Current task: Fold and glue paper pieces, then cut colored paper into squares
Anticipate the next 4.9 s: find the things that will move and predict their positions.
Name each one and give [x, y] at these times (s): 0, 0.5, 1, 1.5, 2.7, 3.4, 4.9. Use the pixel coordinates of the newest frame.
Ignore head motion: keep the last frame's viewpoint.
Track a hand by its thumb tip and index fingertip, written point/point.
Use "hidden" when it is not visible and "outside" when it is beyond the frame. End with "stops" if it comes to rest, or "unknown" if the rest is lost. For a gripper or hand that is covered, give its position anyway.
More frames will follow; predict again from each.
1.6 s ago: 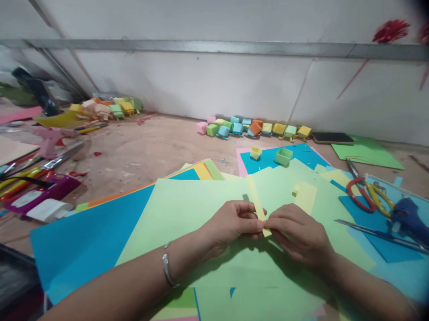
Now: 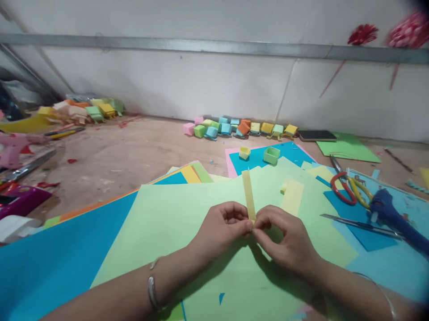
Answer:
narrow yellow paper strip: [249, 198] [247, 199] [252, 197] [251, 197] [255, 196] [256, 198] [260, 211]
left hand: [260, 226]/[249, 220] [258, 223]/[249, 223] [259, 230]/[250, 220] [254, 224]/[250, 219] [255, 224]/[249, 214] [251, 217]/[248, 227] [253, 228]/[257, 240]
right hand: [256, 226]/[260, 235] [253, 224]/[261, 230] [256, 222]/[262, 225] [254, 223]/[258, 225] [261, 225]/[259, 230] [262, 222]/[261, 225] [268, 238]/[260, 236]

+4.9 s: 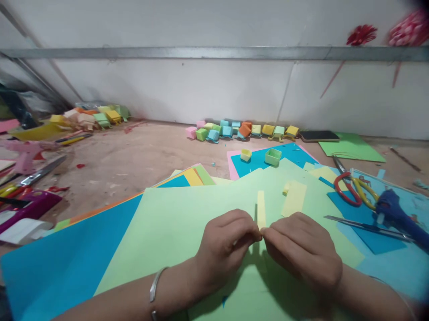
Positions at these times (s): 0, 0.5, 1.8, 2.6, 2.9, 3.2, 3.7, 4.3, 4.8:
narrow yellow paper strip: [261, 212] [251, 202] [265, 220] [261, 267] [255, 266] [259, 271] [264, 237] [270, 213] [269, 215]
left hand: [255, 230]/[260, 241] [256, 226]/[251, 224] [265, 230]/[256, 228] [260, 233]/[254, 230] [256, 237]/[253, 231] [262, 238]/[253, 231] [259, 224]/[253, 222] [261, 235]/[258, 226] [255, 230]/[256, 224]
right hand: [271, 240]/[262, 237] [266, 232]/[257, 233] [260, 228]/[262, 230] [264, 230]/[259, 235] [259, 230]/[257, 229] [263, 233]/[259, 232] [262, 225]/[255, 230] [257, 224]/[260, 224] [255, 226]/[257, 224]

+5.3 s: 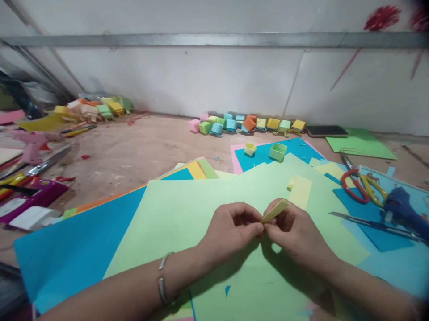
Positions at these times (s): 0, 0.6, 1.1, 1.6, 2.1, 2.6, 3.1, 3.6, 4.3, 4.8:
narrow yellow paper strip: [274, 211] [260, 244] [258, 246] [259, 253] [264, 231] [261, 205] [265, 208] [265, 232] [257, 242] [258, 231]
left hand: [264, 230]/[262, 223] [262, 225]/[260, 222] [260, 225]/[260, 221] [263, 233]/[262, 218] [261, 218]/[249, 212] [266, 218]/[255, 214] [264, 224]/[254, 211] [259, 230]/[258, 224] [265, 232]/[263, 219] [259, 217]/[250, 209]
right hand: [265, 227]/[268, 223] [268, 222]/[264, 232] [268, 223]/[266, 227] [269, 232]/[265, 232] [269, 221]/[259, 225] [263, 215]/[266, 215] [260, 217]/[266, 218] [261, 225]/[262, 227] [263, 224]/[266, 223] [267, 223]/[259, 233]

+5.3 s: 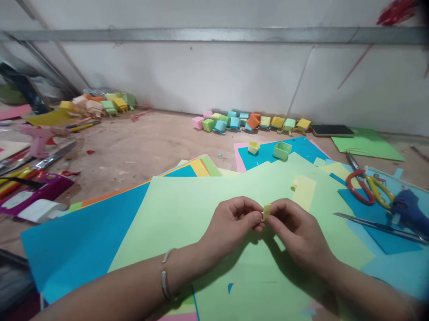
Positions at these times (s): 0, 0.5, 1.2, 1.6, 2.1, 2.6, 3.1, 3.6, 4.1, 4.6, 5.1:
narrow yellow paper strip: [266, 212] [266, 212] [262, 223] [265, 227] [263, 232] [263, 219] [266, 217] [261, 223] [266, 225] [267, 216] [249, 248]
left hand: [268, 219]/[264, 216] [266, 221]/[262, 217] [261, 225]/[259, 221] [267, 227]/[260, 220] [265, 234]/[259, 226] [268, 221]/[256, 216] [269, 227]/[261, 219] [258, 225]/[251, 224] [275, 232]/[262, 218] [256, 212]/[259, 211] [257, 227]/[259, 219]
right hand: [267, 215]/[268, 219] [265, 216]/[267, 218] [268, 219]/[264, 225] [273, 218]/[268, 227] [269, 224]/[268, 230] [270, 222]/[265, 226] [267, 218]/[271, 220] [263, 225]/[265, 235] [270, 227]/[273, 241] [266, 206]/[266, 222] [275, 199]/[269, 206]

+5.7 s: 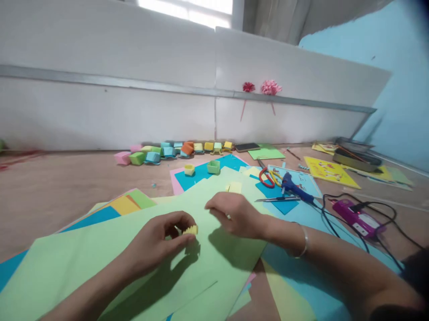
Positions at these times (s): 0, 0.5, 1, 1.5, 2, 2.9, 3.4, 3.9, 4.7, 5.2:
narrow yellow paper strip: [192, 231] [182, 213] [175, 209] [176, 205] [180, 210] [182, 212] [184, 211] [183, 211] [177, 206] [184, 203]
blue hot glue gun: [296, 190] [294, 186] [270, 191] [233, 198] [229, 215] [230, 214] [229, 215] [229, 215] [293, 163] [301, 188]
left hand: [197, 234]/[193, 234] [190, 213]/[186, 211] [184, 208]/[179, 206] [184, 205]/[182, 204] [182, 208]/[181, 204] [186, 209]/[183, 208] [190, 209]/[186, 210] [188, 210]/[186, 208] [179, 208]/[174, 202] [190, 205]/[178, 201]
right hand: [214, 207]/[209, 210] [295, 182]/[297, 180] unknown

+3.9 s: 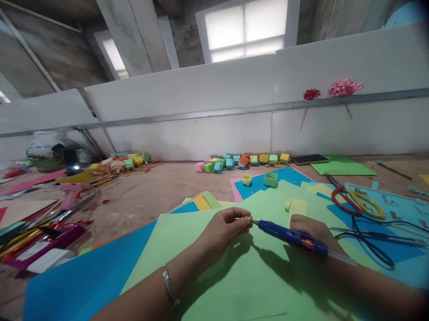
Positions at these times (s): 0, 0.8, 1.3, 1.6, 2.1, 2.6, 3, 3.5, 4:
narrow yellow paper strip: [250, 218] [242, 212] [252, 209] [258, 193] [294, 165] [289, 172] [287, 176] [278, 181] hidden
blue hot glue gun: [293, 237] [398, 184] [421, 226] stops
left hand: [256, 219]/[249, 217] [243, 215]/[239, 208] [256, 214]/[245, 207] [261, 200]/[256, 189] [278, 164]/[273, 160] [274, 169]/[268, 167] [265, 166]/[264, 167] [269, 173]/[268, 172] [274, 175]/[267, 173]
right hand: [282, 235]/[296, 249] [391, 188]/[398, 190] [254, 213]/[256, 219] [259, 188]/[259, 195] [293, 159]/[292, 158] [277, 170]/[278, 167] [277, 173]/[278, 175] [281, 179]/[278, 184] [281, 181]/[277, 185]

